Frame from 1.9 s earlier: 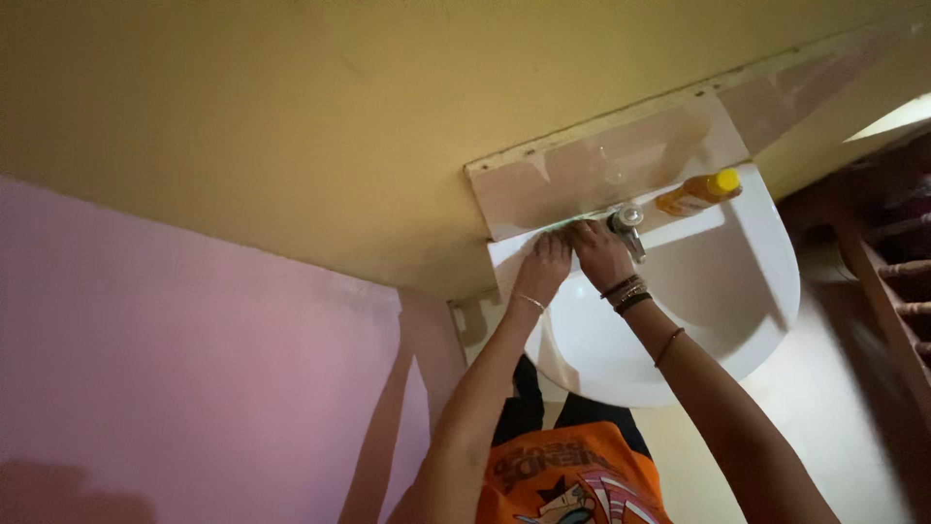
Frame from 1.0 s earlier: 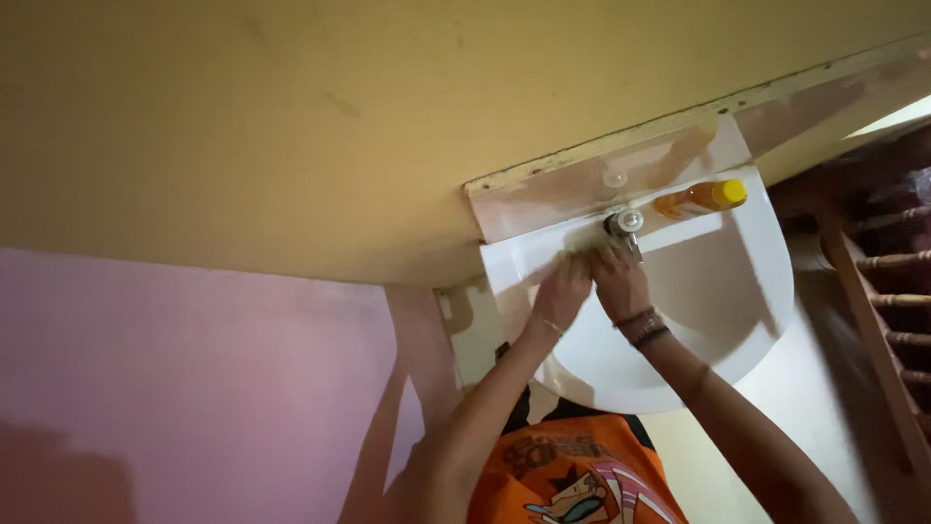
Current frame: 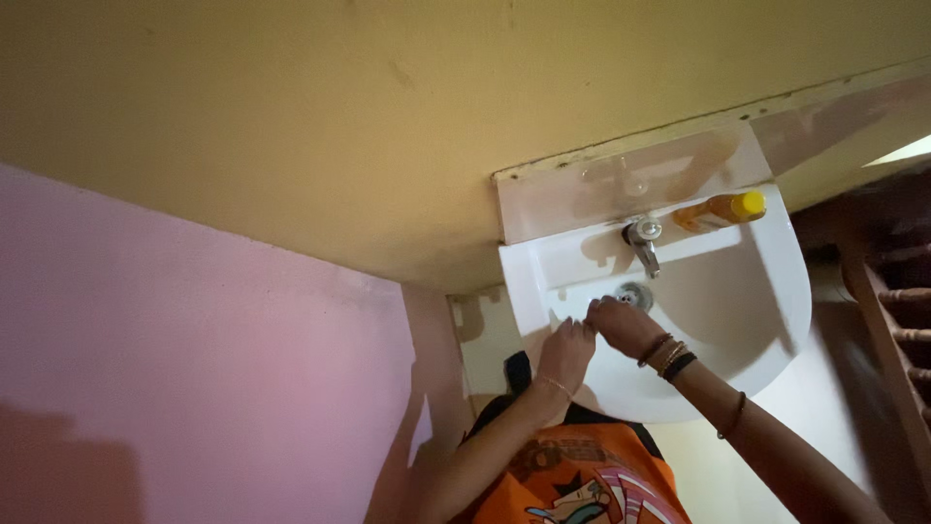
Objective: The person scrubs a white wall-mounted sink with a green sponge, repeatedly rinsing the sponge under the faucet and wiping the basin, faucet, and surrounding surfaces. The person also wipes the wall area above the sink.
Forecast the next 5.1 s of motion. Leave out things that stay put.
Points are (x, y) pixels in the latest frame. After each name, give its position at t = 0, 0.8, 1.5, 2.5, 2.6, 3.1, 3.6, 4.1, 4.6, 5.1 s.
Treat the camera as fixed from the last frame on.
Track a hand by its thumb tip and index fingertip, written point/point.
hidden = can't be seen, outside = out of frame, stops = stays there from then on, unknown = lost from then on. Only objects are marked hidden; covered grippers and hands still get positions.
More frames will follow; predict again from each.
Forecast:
green sponge: (588, 326) (519, 282) (554, 388) (728, 342) (738, 316) (765, 242) (745, 195) (763, 309) (706, 371) (644, 351)
left hand: (578, 340)/(580, 334) (504, 308)/(505, 287) (555, 407)/(552, 393) (733, 347)/(724, 350) (728, 332)/(719, 333) (752, 265)/(753, 246) (741, 226)/(740, 216) (743, 326)/(757, 319) (681, 370)/(697, 366) (626, 359)/(635, 349)
right hand: (600, 321)/(596, 323) (541, 289)/(526, 281) (568, 382)/(561, 381) (722, 323)/(728, 324) (755, 313)/(739, 308) (782, 255)/(768, 240) (767, 216)/(754, 202) (764, 329)/(763, 315) (712, 388)/(708, 375) (649, 355)/(642, 348)

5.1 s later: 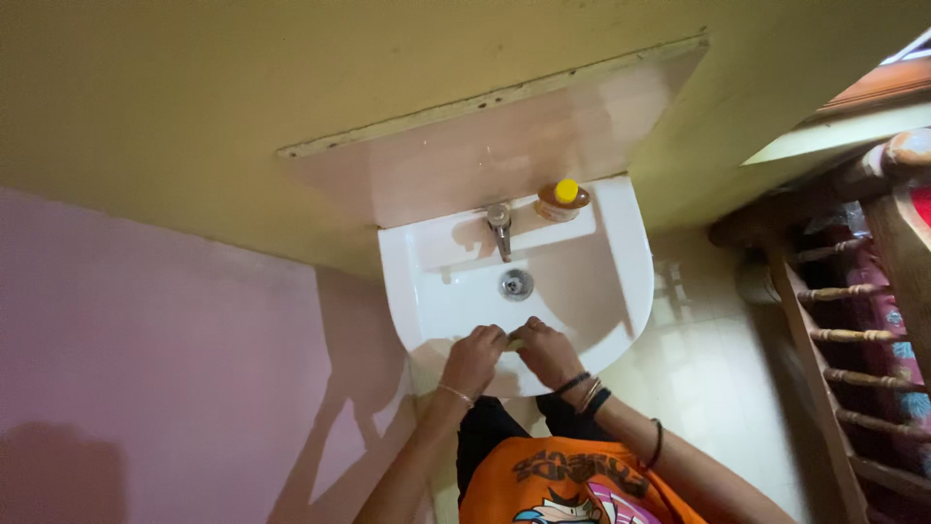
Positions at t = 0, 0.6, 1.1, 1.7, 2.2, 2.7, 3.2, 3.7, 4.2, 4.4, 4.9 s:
green sponge: (514, 342) (534, 357) (538, 355) (526, 347) (526, 347) (524, 354) stops
left hand: (494, 350)/(505, 340) (513, 366)/(525, 352) (516, 361)/(527, 351) (502, 359)/(517, 342) (502, 358)/(514, 340) (504, 361)/(512, 341) (507, 364)/(515, 344) (509, 368)/(516, 347) stops
right hand: (519, 346)/(513, 339) (541, 363)/(532, 347) (542, 360)/(533, 338) (543, 351)/(537, 336) (543, 345)/(547, 336) (542, 347)/(545, 345) (544, 349)/(545, 349) (545, 349)/(546, 350) (544, 351)/(547, 352) (544, 353)/(543, 349) (541, 352)/(541, 347)

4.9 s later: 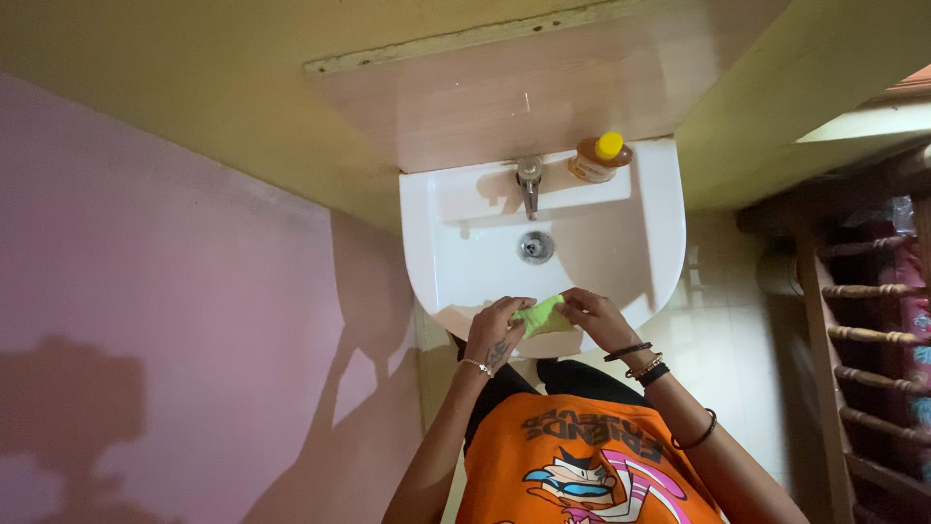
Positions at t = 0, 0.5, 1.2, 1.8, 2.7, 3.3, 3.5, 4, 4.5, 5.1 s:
green sponge: (541, 314) (541, 313) (541, 303) (505, 284) (490, 230) (589, 220) (506, 233) (543, 230) (592, 211) (480, 251)
left hand: (523, 323)/(533, 302) (525, 321)/(535, 300) (532, 314)/(533, 297) (504, 287)/(504, 283) (496, 229)/(486, 236) (594, 221)/(585, 223) (518, 244)/(516, 238) (540, 230)/(538, 231) (594, 229)/(597, 214) (485, 271)/(488, 272)
right hand: (560, 308)/(560, 304) (561, 306)/(561, 302) (560, 301)/(556, 295) (533, 277)/(533, 249) (582, 277)/(576, 259) (635, 275)/(628, 258) (630, 280)/(622, 260) (614, 273)/(605, 252) (631, 278)/(623, 259) (576, 280)/(568, 264)

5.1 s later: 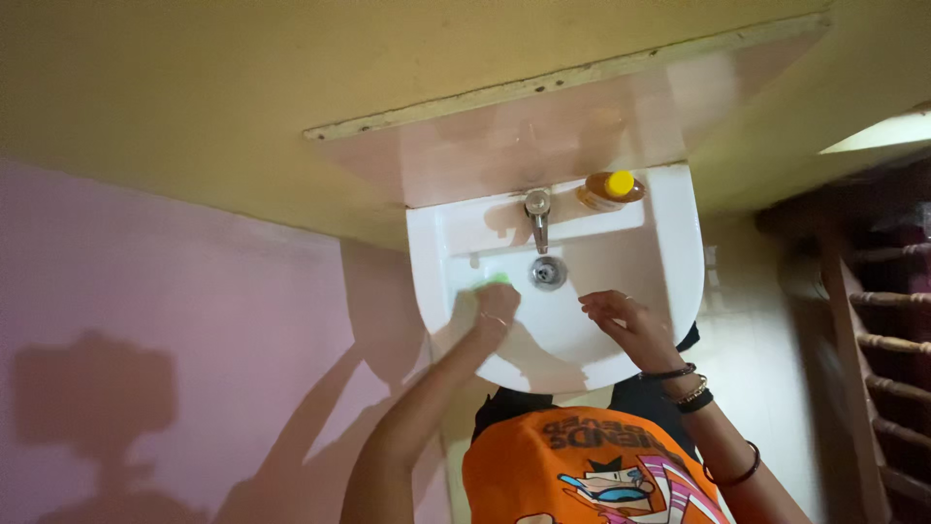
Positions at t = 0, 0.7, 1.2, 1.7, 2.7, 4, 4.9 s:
green sponge: (498, 281) (561, 316) (566, 331) (570, 343) (570, 348) (569, 345) (528, 275)
left hand: (503, 301)/(506, 301) (542, 325)/(553, 314) (548, 333)/(557, 319) (553, 350)/(561, 334) (554, 356)/(562, 339) (548, 349)/(557, 335) (508, 346)/(507, 326)
right hand: (596, 319)/(588, 302) (578, 330)/(570, 306) (580, 334)/(569, 320) (582, 344)/(572, 334) (583, 351)/(573, 340) (576, 353)/(566, 338) (550, 285)/(539, 274)

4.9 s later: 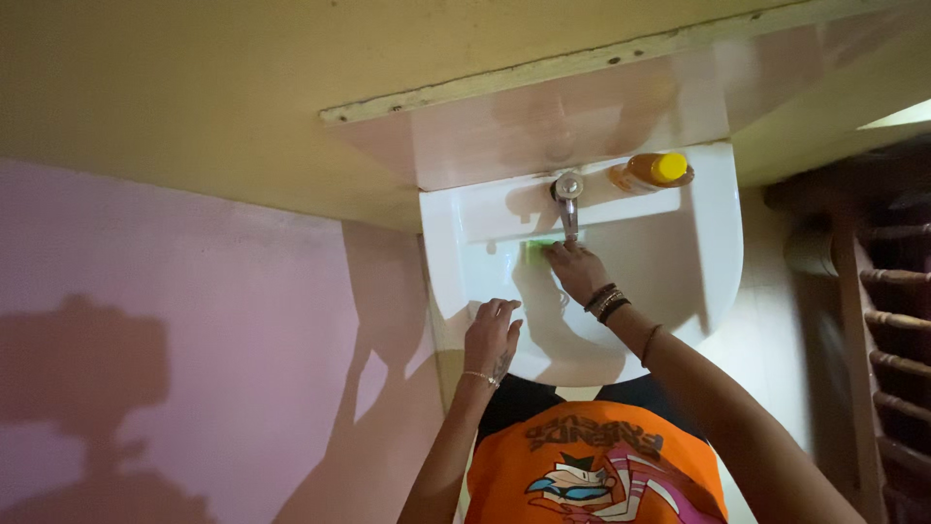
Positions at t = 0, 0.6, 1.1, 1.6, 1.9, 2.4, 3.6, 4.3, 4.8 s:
green sponge: (537, 252) (575, 291) (582, 251) (551, 247) (490, 255) (493, 299) (570, 300) (610, 302) (614, 300)
left hand: (518, 323)/(517, 303) (531, 321)/(529, 303) (525, 327)/(524, 308) (526, 325)/(524, 307) (509, 339)/(505, 320) (506, 343)/(502, 326) (513, 338)/(512, 320) (523, 339)/(522, 320) (530, 337)/(528, 319)
right hand: (560, 262)/(548, 251) (596, 283)/(584, 286) (602, 254)/(591, 249) (560, 263)/(557, 248) (509, 269)/(496, 250) (515, 300)/(496, 296) (590, 303)/(574, 293) (631, 304)/(616, 297) (636, 302)/(619, 296)

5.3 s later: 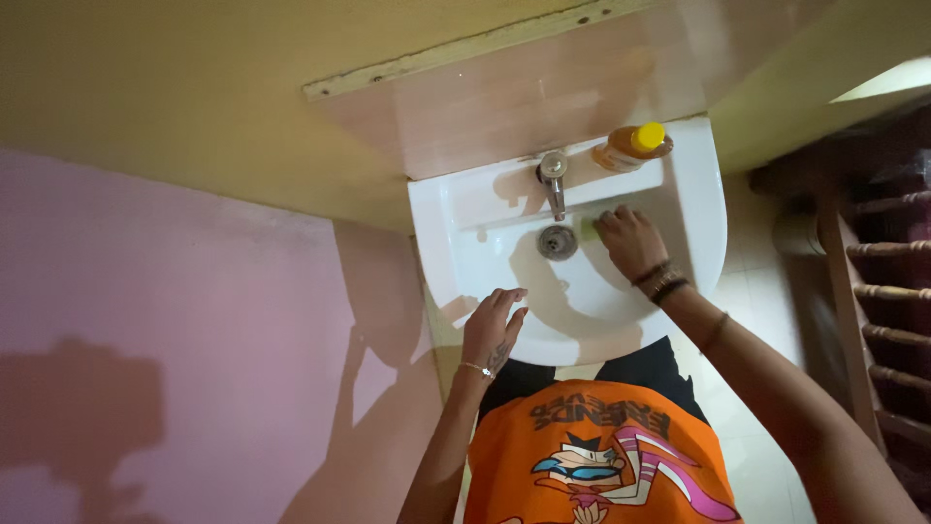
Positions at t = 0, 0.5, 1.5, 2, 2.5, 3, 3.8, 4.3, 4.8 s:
green sponge: (591, 230) (535, 275) (547, 322) (571, 323) (585, 277) (533, 312) (539, 275) (563, 261) (581, 280)
left hand: (526, 310)/(524, 292) (516, 312)/(513, 295) (494, 331)/(492, 316) (507, 320)/(505, 304) (509, 317)/(507, 301) (505, 313)/(503, 296) stops
right hand: (613, 236)/(602, 228) (552, 278)/(545, 270) (544, 317)/(537, 325) (577, 312)/(569, 312) (595, 270)/(588, 273) (544, 307)/(536, 301) (542, 275)/(540, 273) (577, 267)/(570, 256) (595, 276)/(581, 273)

